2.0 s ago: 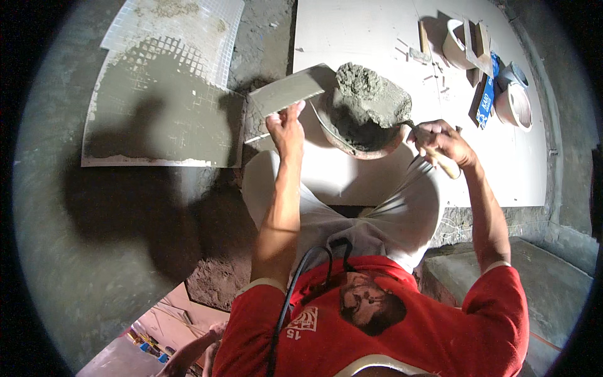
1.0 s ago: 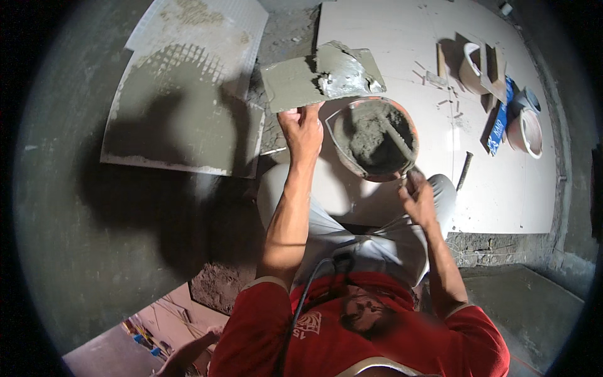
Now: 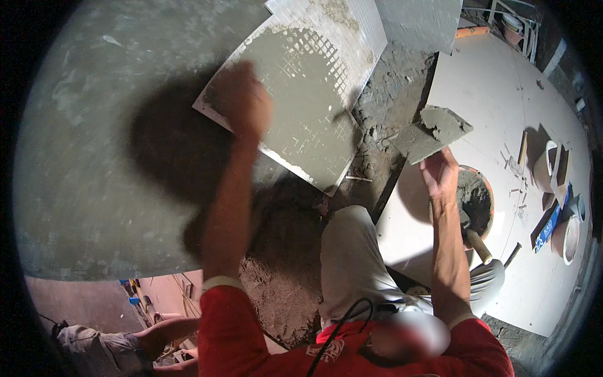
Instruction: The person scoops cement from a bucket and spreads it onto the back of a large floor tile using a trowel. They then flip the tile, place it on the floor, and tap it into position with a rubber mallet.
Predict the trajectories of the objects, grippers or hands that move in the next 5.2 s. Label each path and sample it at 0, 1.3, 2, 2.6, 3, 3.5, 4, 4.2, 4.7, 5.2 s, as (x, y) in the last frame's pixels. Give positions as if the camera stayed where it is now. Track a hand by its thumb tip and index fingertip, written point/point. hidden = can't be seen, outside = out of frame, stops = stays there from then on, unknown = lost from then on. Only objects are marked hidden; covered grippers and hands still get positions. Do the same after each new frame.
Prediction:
flat rectangular trowel: (432, 137) (300, 34) (325, 16) (355, 62) (333, 20) (332, 19) (334, 9) (332, 22) (324, 16) (356, 22)
left hand: (263, 86)/(262, 74) (234, 62)/(228, 57) (225, 71)/(227, 58) stops
right hand: (442, 142)/(433, 133) (302, 34)/(308, 28) (331, 23)/(340, 19) (356, 54)/(366, 58) (336, 18)/(337, 13) (341, 23)/(337, 18) (332, 8)/(339, 0) (337, 17)/(338, 9) (325, 16)/(328, 9) (359, 15)/(360, 11)

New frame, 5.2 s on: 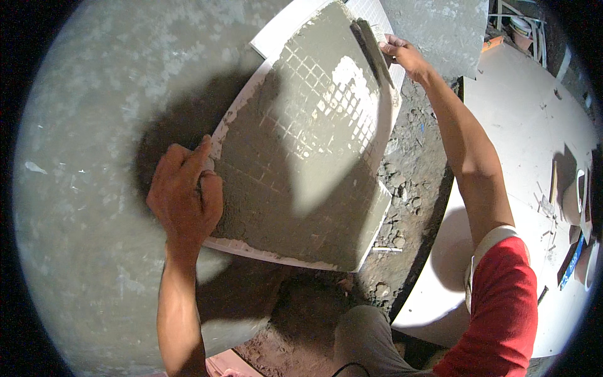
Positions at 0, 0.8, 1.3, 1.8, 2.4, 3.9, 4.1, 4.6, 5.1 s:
large notched floor tile: (297, 153) (298, 155) (299, 154) (294, 159) (299, 164) (308, 171) (308, 171) (307, 165) (308, 165)
flat rectangular trowel: (375, 53) (371, 49) (324, 143) (344, 50) (383, 150) (384, 164) (366, 152) (366, 118) (393, 112)
left hand: (203, 174)/(204, 142) (205, 175)/(206, 140) (203, 173)/(204, 140) (205, 172)/(205, 139) (198, 167)/(201, 138) (193, 162)/(199, 132) (195, 162)/(200, 133) (198, 168)/(200, 136) (198, 169)/(204, 137)
right hand: (379, 44)/(378, 37) (375, 42)/(374, 34) (331, 155)/(329, 135) (345, 47)/(345, 39) (393, 143)/(385, 142) (393, 160)/(387, 158) (368, 143)/(366, 145) (376, 106)/(375, 109) (405, 110)/(393, 103)

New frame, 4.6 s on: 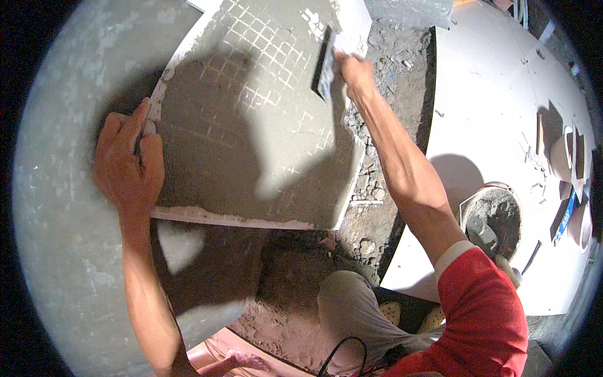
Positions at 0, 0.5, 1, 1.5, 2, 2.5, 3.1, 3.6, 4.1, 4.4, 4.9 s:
large notched floor tile: (259, 113) (260, 113) (260, 116) (264, 109) (264, 107) (258, 105) (251, 107) (245, 107) (242, 121) (249, 114) (252, 132)
flat rectangular trowel: (328, 64) (359, 59) (338, 42) (341, 52) (311, 37) (341, 31) (328, 12) (324, 15) (237, 46) (201, 148) (314, 140)
left hand: (143, 136)/(142, 103) (142, 137)/(145, 103) (141, 137)/(144, 103) (141, 139)/(144, 104) (142, 138)/(145, 99) (144, 141)/(145, 105) (148, 140)/(145, 104) (155, 137)/(148, 104) (158, 130)/(150, 101) (159, 122)/(151, 99) (158, 112)/(155, 100)
right hand: (337, 51)/(337, 55) (371, 55)/(358, 50) (340, 36)/(346, 41) (346, 46)/(344, 50) (315, 38)/(312, 40) (347, 22)/(348, 31) (330, 6)/(330, 8) (333, 11)/(334, 12) (262, 45)/(265, 33) (228, 146)/(229, 118) (317, 139)/(329, 131)

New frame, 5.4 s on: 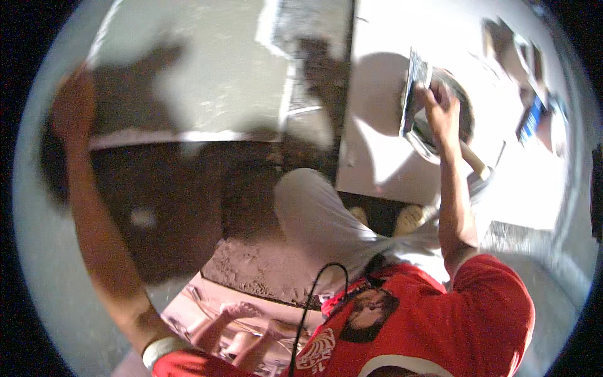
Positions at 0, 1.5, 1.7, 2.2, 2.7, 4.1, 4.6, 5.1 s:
large notched floor tile: (188, 61) outside outside outside (339, 51) (394, 121) (442, 296) (364, 332)
flat rectangular trowel: (415, 91) (441, 116) (441, 116) (441, 116) (441, 116) hidden hidden hidden
left hand: (91, 76)/(88, 63) (154, 44)/(148, 41) (201, 46)/(191, 34) (277, 131)/(269, 150) (312, 257)/(318, 257) (337, 267)/(344, 266) (330, 375)/(345, 375) outside
right hand: (423, 89)/(427, 92) outside outside outside (324, 207)/(373, 219) unknown

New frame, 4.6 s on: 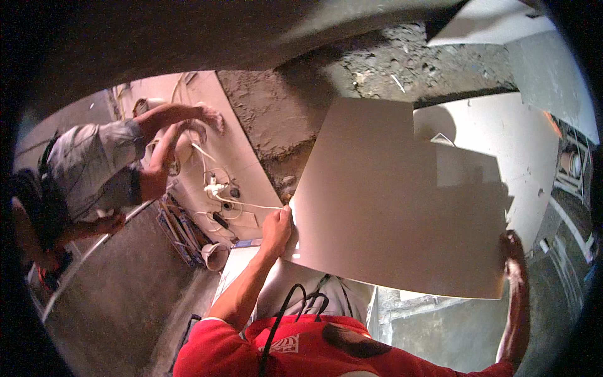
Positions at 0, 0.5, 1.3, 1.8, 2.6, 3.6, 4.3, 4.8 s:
large notched floor tile: (396, 207) (335, 198) (317, 145) (311, 151) (308, 119) (305, 96) stops
left hand: (287, 207)/(286, 218) (240, 226)/(245, 237) (241, 188)/(248, 194) (244, 197)/(250, 203) (246, 168)/(251, 173) (253, 150)/(257, 156) (251, 145)/(254, 150) (254, 147)/(256, 149)
right hand: (510, 234)/(506, 239) (441, 199)/(443, 204) (410, 131)/(413, 129) (393, 137)/(397, 137) (384, 111)/(388, 116) (376, 93)/(378, 96) (373, 89)/(374, 89) (368, 90)/(374, 90)

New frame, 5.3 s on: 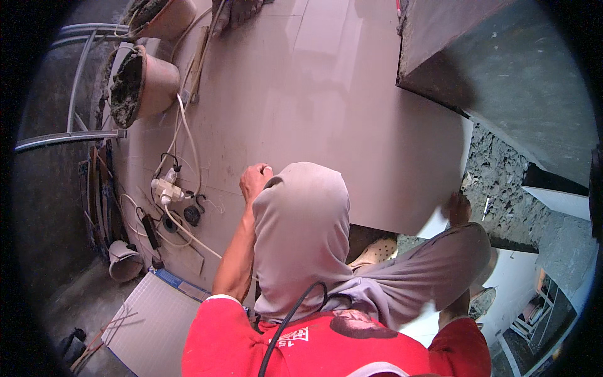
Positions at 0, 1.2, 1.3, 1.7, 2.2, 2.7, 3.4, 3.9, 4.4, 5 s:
large notched floor tile: (367, 137) (364, 112) (360, 113) (365, 132) stops
left hand: (268, 169)/(267, 171) (287, 150)/(279, 147) (284, 149)/(278, 145) (276, 233)/(267, 235) (281, 213)/(268, 189) (285, 302)/(277, 286) (283, 310)/(277, 301) (269, 320)/(264, 315) (268, 298)/(265, 298) (238, 83)/(233, 68)
right hand: (449, 197)/(454, 196) (429, 166)/(424, 146) (395, 166)/(391, 143) (367, 162)/(368, 137) (351, 162)/(357, 136) unknown

